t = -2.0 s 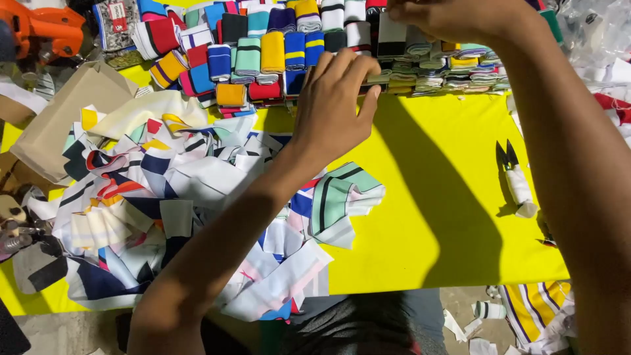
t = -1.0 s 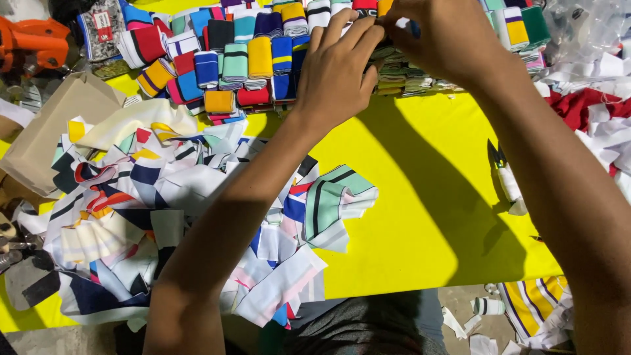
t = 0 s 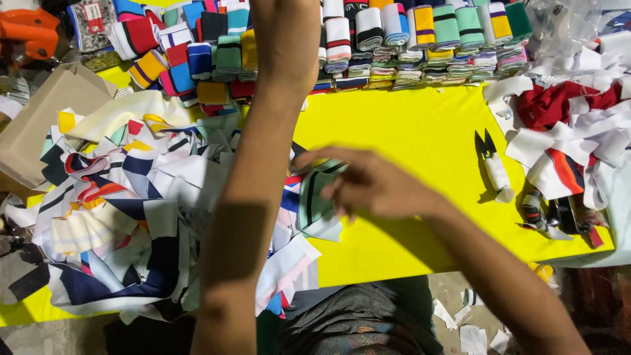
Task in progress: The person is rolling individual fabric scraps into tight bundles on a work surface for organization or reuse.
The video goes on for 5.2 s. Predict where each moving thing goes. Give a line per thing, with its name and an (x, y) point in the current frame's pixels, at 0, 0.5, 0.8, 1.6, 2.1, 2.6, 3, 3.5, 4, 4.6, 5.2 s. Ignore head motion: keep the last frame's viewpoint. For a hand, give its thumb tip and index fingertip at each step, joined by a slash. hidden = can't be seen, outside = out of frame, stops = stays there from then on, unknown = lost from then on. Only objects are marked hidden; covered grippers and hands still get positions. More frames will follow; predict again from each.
long white fabric strip: hidden (305, 188) (336, 167) (393, 129) (416, 150) (436, 135) (408, 157) (378, 126) (358, 125) (381, 147) (372, 138)
left hand: outside (410, 13)/(430, 1) (371, 139)/(371, 112) (393, 128)/(411, 124) (360, 130)/(382, 107) (394, 181)/(403, 178) (410, 140)/(416, 127) (374, 137)/(352, 61) (347, 122)/(325, 57) (365, 175)/(372, 174) (365, 158)/(347, 93)
right hand: (339, 189)/(300, 160) (317, 182)/(305, 176) (373, 135)/(363, 130) (392, 174)/(378, 163) (429, 136)/(417, 132) (459, 102)/(450, 99) (401, 137)/(392, 139) (397, 144)/(385, 141) (375, 170)/(354, 173) (422, 140)/(409, 149) (384, 131)/(363, 131)

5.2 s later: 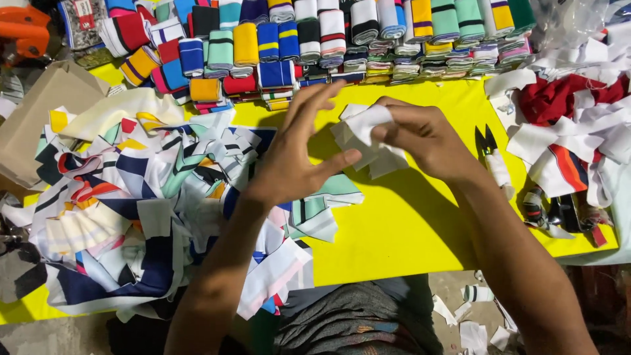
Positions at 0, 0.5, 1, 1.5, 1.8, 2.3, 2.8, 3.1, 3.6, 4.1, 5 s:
long white fabric strip: (369, 136) (360, 134) (357, 141) (354, 141) (354, 140) (353, 137) (354, 134) (355, 137) (356, 139) (353, 134) (354, 140)
left hand: (360, 158)/(342, 89) (350, 137)/(351, 116) (341, 132)/(353, 137) (341, 130)/(344, 132) (345, 133)/(344, 129) (342, 134)/(341, 127) (344, 132)/(342, 126) (342, 137)/(345, 127) (345, 141)/(343, 129) (346, 140)/(342, 121) (342, 139)/(347, 127)
right hand: (381, 129)/(359, 128) (356, 130)/(363, 112) (352, 139)/(351, 120) (360, 131)/(357, 128) (361, 134)/(360, 134) (361, 132)/(356, 128) (362, 137)/(357, 128) (365, 134)/(359, 123) (372, 137)/(360, 127) (362, 137)/(360, 125) (375, 133)/(362, 124)

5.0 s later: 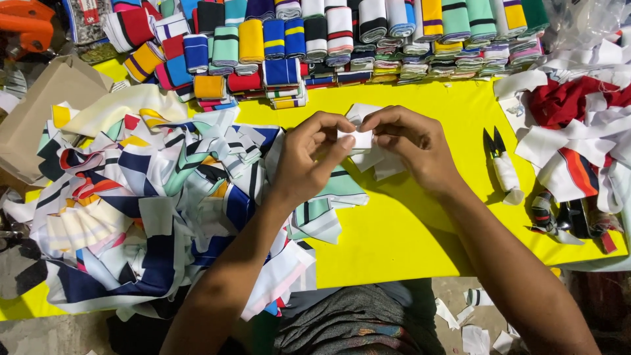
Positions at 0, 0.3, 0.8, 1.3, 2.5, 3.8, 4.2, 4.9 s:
left hand: (346, 141)/(351, 128) (351, 140)/(349, 121) (353, 144)/(351, 129) (345, 136)/(353, 122) (351, 139)/(350, 124) (366, 155)/(352, 100) (357, 147)/(351, 104) (350, 141)/(351, 126)
right hand: (380, 135)/(367, 125) (362, 145)/(356, 119) (366, 144)/(363, 132) (372, 138)/(367, 126) (367, 140)/(365, 124) (363, 140)/(356, 129) (367, 136)/(360, 126) (368, 136)/(362, 122)

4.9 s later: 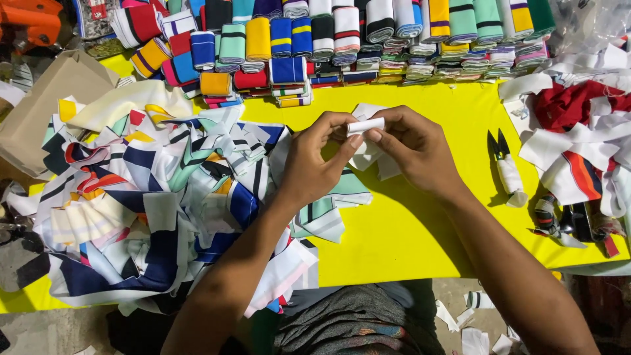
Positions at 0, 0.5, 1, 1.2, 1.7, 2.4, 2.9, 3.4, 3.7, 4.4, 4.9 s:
left hand: (356, 139)/(357, 124) (349, 137)/(358, 126) (355, 138)/(358, 125) (357, 140)/(353, 115) (355, 136)/(359, 125) (358, 139)/(357, 122) (363, 138)/(359, 113) (373, 154)/(364, 109) (376, 157)/(363, 106) (351, 133)/(353, 124) (341, 133)/(351, 126)

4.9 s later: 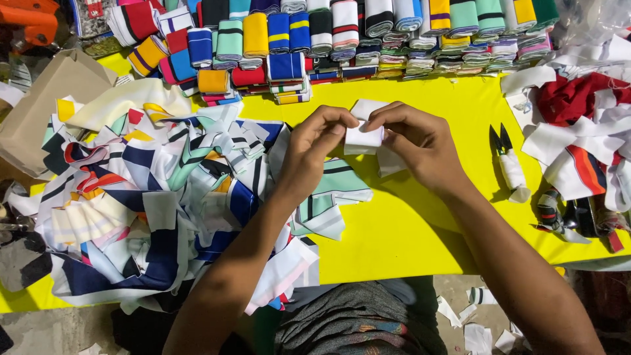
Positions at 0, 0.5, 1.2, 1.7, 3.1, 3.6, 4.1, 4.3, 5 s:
long white fabric strip: (365, 135) (364, 129) (357, 123) (364, 129) stops
left hand: (340, 130)/(350, 122) (357, 133)/(350, 112) (351, 124)/(351, 118) (353, 132)/(355, 120) (357, 133)/(353, 125) (353, 139)/(353, 127) (354, 135)/(353, 124) stops
right hand: (383, 134)/(372, 124) (373, 132)/(366, 121) (368, 135)/(360, 108) (376, 129)/(372, 116) (370, 131)/(364, 119) (371, 134)/(365, 121) (373, 135)/(364, 111) (371, 134)/(363, 122) (369, 138)/(366, 123)

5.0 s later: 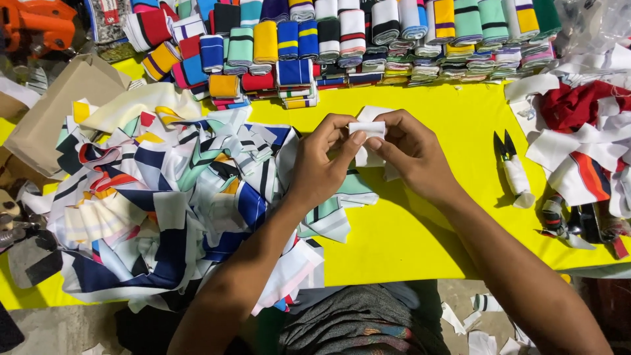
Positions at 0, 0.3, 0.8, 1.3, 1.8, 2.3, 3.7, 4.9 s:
left hand: (360, 138)/(360, 128) (360, 144)/(361, 130) (360, 143)/(359, 135) (362, 141)/(361, 127) (359, 140)/(361, 125) (343, 131)/(359, 125) (354, 141)/(351, 137) (359, 141)/(358, 129)
right hand: (372, 143)/(370, 129) (378, 144)/(375, 129) (392, 139)/(382, 119) (373, 139)/(372, 126) (376, 137)/(370, 127) (380, 138)/(373, 124) (370, 142)/(361, 127) (378, 136)/(372, 119)

